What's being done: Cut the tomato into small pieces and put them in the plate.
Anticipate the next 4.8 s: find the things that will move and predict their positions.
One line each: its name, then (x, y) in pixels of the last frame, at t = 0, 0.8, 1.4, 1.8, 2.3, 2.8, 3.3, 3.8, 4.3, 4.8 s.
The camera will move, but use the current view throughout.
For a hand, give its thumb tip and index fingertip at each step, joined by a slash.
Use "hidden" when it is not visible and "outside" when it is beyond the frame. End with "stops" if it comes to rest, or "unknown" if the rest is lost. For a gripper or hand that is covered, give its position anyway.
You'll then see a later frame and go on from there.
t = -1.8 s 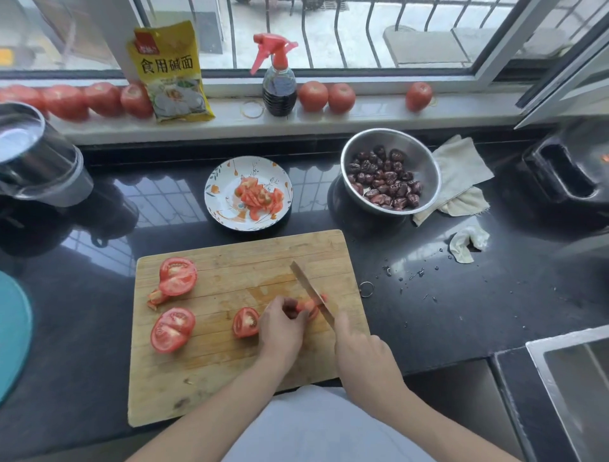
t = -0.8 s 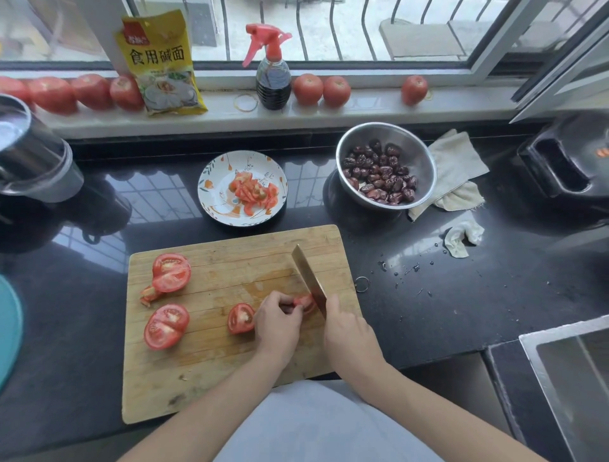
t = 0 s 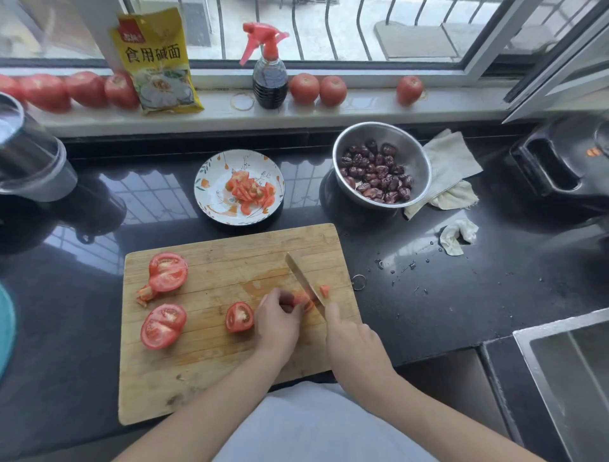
cleaver with wooden handle: (304, 283) (292, 286) (305, 298) (301, 279) (310, 280) (291, 292) (314, 316) (304, 304) (306, 290) (291, 297)
right hand: (354, 354)/(333, 318) (342, 343)/(329, 330) (350, 367)/(339, 347) (335, 324)/(324, 302) (345, 333)/(332, 302) (346, 354)/(329, 332) (367, 386)/(351, 360) (345, 358)/(333, 340) (352, 355)/(337, 332) (344, 368)/(329, 345)

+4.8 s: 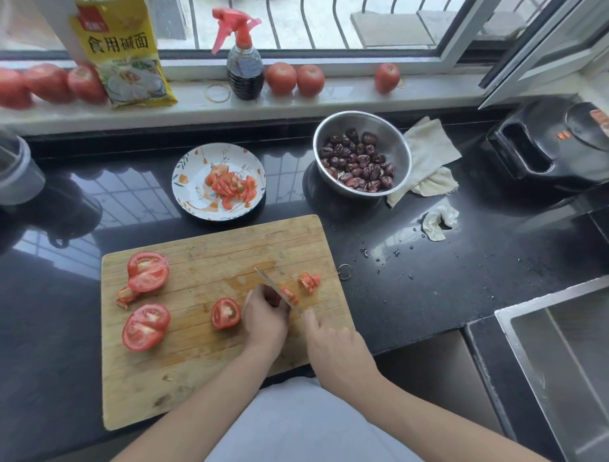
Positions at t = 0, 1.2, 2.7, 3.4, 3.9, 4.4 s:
cleaver with wooden handle: (277, 290) (270, 279) (284, 289) (290, 283) (289, 290) (283, 292)
right hand: (333, 356)/(317, 335) (307, 328)/(300, 313) (328, 349)/(314, 334) (339, 352)/(323, 328) (338, 323)/(320, 306) (339, 365)/(318, 336)

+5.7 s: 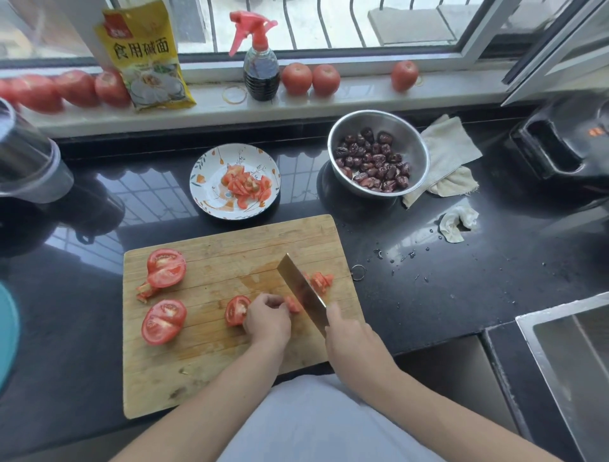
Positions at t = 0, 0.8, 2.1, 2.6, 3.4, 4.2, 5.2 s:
cleaver with wooden handle: (303, 290) (299, 302) (292, 263) (328, 264) (328, 322) (344, 296) (263, 187)
small tomato wedge: (292, 305) (289, 302) (294, 297) (310, 284) (327, 283) (316, 289) hidden
left hand: (281, 303)/(285, 300) (282, 301)/(284, 302) (297, 293)/(296, 297) (294, 293)/(291, 295) (338, 288)/(334, 258) (287, 282)/(287, 278) (253, 173)/(255, 158)
right hand: (334, 327)/(332, 324) (340, 343)/(323, 331) (308, 307)/(306, 292) (345, 292)/(346, 291) (379, 324)/(376, 331) (371, 313)/(366, 319) (275, 200)/(272, 207)

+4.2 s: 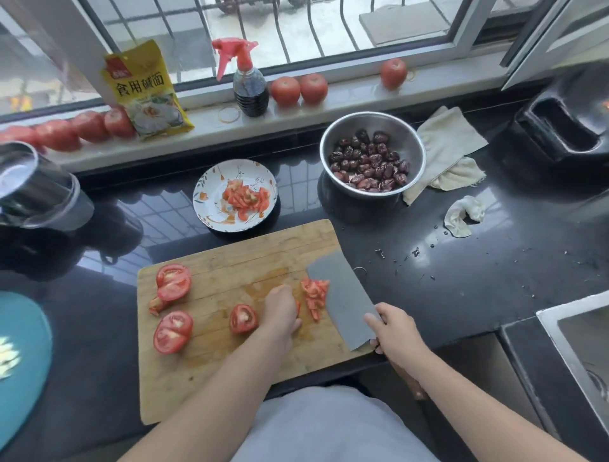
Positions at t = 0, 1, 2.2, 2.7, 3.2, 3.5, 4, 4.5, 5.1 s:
cleaver with wooden handle: (344, 299) (254, 199) (328, 295) (308, 301) (295, 307) (298, 307) (294, 297) (284, 308) (282, 289)
small tomato wedge: (314, 294) hidden (213, 210) stops
small cut tomato chunk: (244, 319) (244, 319) (284, 327) (296, 322) stops
left hand: (285, 288)/(287, 285) (244, 187)/(247, 172) (272, 331)/(293, 304) (297, 324)/(284, 318) (298, 314)/(288, 316) stops
right hand: (371, 315)/(366, 321) (266, 210)/(265, 218) (361, 330)/(361, 333) (354, 372)/(348, 349) (358, 381)/(344, 357) (358, 368)/(343, 351) (355, 364)/(337, 338) (343, 356)/(338, 353) (325, 327)/(315, 316)

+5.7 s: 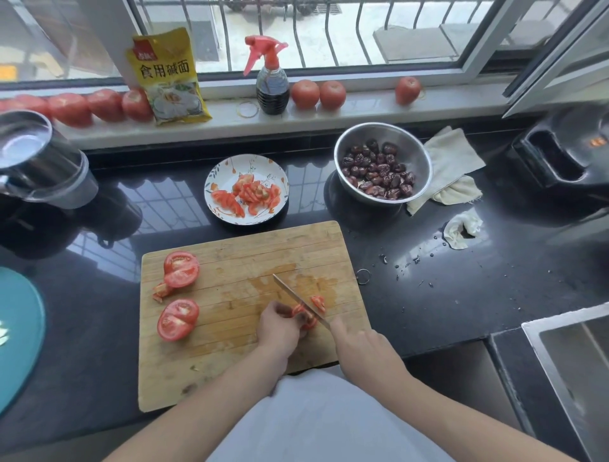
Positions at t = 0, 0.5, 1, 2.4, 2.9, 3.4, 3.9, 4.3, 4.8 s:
cleaver with wooden handle: (302, 301) (287, 292) (305, 300) (287, 292) (302, 291) (302, 293) (313, 278) (304, 307) (292, 298)
left hand: (303, 312)/(293, 312) (303, 310)/(297, 305) (306, 310)/(297, 312) (299, 308)/(294, 312) (300, 306)/(295, 313) (306, 311)/(305, 306) (303, 312)/(302, 312) stops
right hand: (355, 342)/(339, 330) (328, 327)/(319, 319) (344, 340)/(331, 326) (330, 331)/(316, 313) (339, 330)/(328, 313) (336, 345)/(323, 319) (333, 314)/(333, 313) (348, 352)/(333, 346) (326, 349)/(316, 330)

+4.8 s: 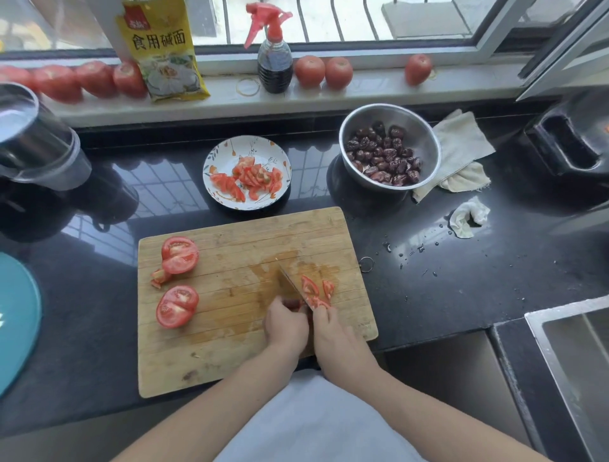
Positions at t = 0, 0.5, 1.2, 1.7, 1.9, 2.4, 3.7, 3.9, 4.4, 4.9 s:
cleaver with wooden handle: (294, 286) (302, 277) (299, 267) (298, 287) (290, 294) (272, 284) (363, 291) (347, 283) (345, 243) (296, 258)
small cut tomato chunk: (309, 307) (313, 309) (312, 299) (298, 307) (295, 308) (291, 303) (320, 295) (324, 289) (320, 250) (320, 250)
left hand: (305, 300)/(301, 302) (305, 299)/(302, 304) (309, 295)/(303, 300) (287, 307)/(288, 306) (287, 307)/(288, 307) (290, 302)/(289, 304) (304, 300)/(306, 295) (312, 293)/(320, 287) (303, 253)/(307, 255) (202, 314)/(178, 292)
right hand: (328, 337)/(319, 319) (332, 317)/(323, 310) (329, 310)/(321, 296) (338, 333)/(324, 328) (341, 342)/(322, 330) (313, 329)/(302, 310) (375, 331)/(374, 334) (352, 326)/(348, 323) (350, 281)/(346, 276) (321, 299)/(311, 294)

